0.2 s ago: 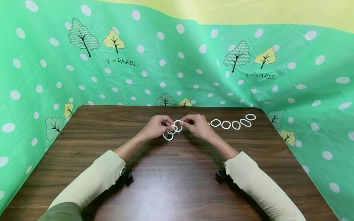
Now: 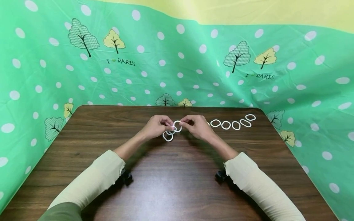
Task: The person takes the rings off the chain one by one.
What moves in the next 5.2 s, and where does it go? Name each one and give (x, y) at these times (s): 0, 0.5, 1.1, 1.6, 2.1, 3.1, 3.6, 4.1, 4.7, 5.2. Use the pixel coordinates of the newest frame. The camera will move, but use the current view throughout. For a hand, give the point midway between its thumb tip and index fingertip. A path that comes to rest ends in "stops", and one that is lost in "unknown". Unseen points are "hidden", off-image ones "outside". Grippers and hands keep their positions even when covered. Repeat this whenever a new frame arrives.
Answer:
white plastic ring: (171, 130) (172, 129) (172, 128) (170, 127) (172, 128) (173, 125) (174, 123) (174, 121) stops
white plastic ring: (168, 136) (169, 135) (170, 135) (170, 134) (171, 135) (172, 132) (174, 130) (171, 128) stops
left hand: (178, 128) (179, 128) (180, 126) (177, 125) (179, 125) (180, 123) (180, 121) (177, 126) stops

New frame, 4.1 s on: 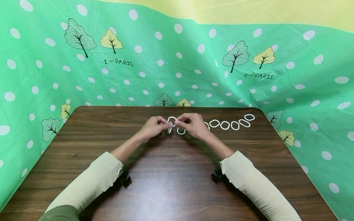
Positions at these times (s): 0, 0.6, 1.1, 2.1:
white plastic ring: (172, 122) (171, 121) (172, 120) (172, 129)
white plastic ring: (170, 128) (172, 129) (171, 128) (159, 128)
left hand: (176, 126) (175, 129) (175, 128) (163, 127)

